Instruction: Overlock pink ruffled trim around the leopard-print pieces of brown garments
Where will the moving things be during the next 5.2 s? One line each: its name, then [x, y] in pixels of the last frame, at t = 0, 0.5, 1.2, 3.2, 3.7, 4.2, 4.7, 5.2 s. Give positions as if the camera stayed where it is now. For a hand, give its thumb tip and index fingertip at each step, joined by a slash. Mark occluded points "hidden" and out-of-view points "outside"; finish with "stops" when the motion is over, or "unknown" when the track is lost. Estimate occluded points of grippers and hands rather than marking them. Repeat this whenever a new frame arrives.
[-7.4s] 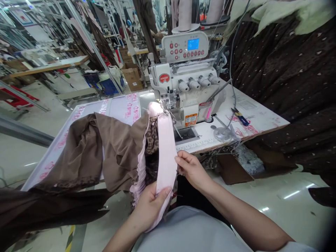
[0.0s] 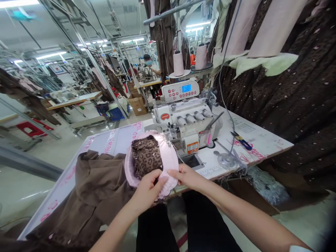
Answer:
brown leopard-print garment with pink ruffled trim: [126, 182] [130, 200] [128, 191] [136, 198] [129, 210] [128, 210] [130, 194] [130, 191]
left hand: [168, 180]/[167, 186] [178, 251]/outside [136, 166]/[137, 171] unknown
right hand: [168, 171]/[172, 180] [172, 236]/[180, 247] [173, 212]/[181, 223] [165, 244]/[173, 246] [167, 244]/[168, 245] [173, 241]/outside [171, 228]/[173, 239] [170, 218]/[175, 230]

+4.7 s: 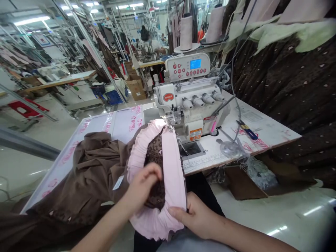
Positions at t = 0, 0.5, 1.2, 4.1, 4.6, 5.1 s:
brown leopard-print garment with pink ruffled trim: [129, 178] [128, 176] [129, 166] hidden hidden [122, 183]
left hand: [152, 172]/[155, 172] [139, 146]/[141, 143] [137, 128]/[140, 132] unknown
right hand: [171, 212]/[173, 220] [170, 202]/[175, 213] [168, 172]/[172, 182] unknown

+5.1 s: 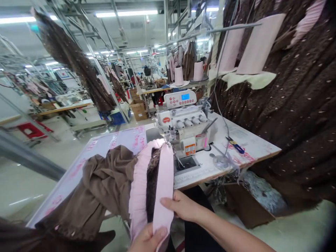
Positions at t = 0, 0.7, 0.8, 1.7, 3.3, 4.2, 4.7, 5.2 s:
brown leopard-print garment with pink ruffled trim: [130, 188] [128, 180] [128, 177] [128, 168] [123, 181] [127, 191] [128, 189] [128, 187]
right hand: [164, 200]/[166, 210] [168, 191]/[172, 207] [167, 185]/[172, 200] [166, 157]/[172, 168] [164, 163]/[171, 174] [168, 199]/[174, 222] unknown

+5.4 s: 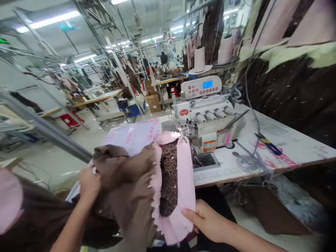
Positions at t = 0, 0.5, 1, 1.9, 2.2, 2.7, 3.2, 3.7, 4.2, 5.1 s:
brown leopard-print garment with pink ruffled trim: [144, 185] [142, 177] [144, 170] [150, 180] [149, 177] [145, 178] [142, 164] [149, 183] [143, 176] [144, 165]
left hand: [98, 168]/[98, 160] [164, 160]/[163, 156] [152, 144]/[155, 146] [192, 240]/[185, 249] [184, 198]/[186, 198] [163, 170]/[161, 179] [163, 144]/[163, 144] [195, 243]/[189, 249] [166, 164]/[166, 167] [181, 173]/[185, 155]
right hand: [181, 209]/[190, 228] [185, 206]/[194, 226] [184, 186]/[192, 204] [185, 189]/[190, 200] [188, 220]/[198, 241] [190, 216]/[201, 241] [184, 166]/[193, 182] [186, 199]/[189, 215] [186, 203]/[194, 225] [182, 165]/[188, 183]

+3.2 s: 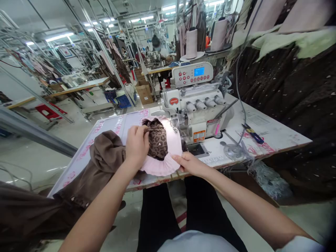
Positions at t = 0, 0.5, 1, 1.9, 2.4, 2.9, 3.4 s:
brown leopard-print garment with pink ruffled trim: [129, 157] [137, 176] [131, 171] [131, 159] [113, 160] [112, 160] [110, 164]
blue and yellow thread snips: [254, 134] [254, 134] [254, 134] [254, 134] [250, 131] [225, 135] [189, 141]
left hand: [151, 136]/[152, 137] [182, 230]/[177, 236] [155, 157]/[156, 160] [171, 165]/[174, 147] [146, 148]/[155, 137] [150, 159]/[155, 140] [145, 156]/[153, 139]
right hand: [173, 158]/[182, 173] [174, 190]/[178, 204] [175, 193]/[183, 213] [171, 157]/[177, 175] [242, 135]/[243, 135] unknown

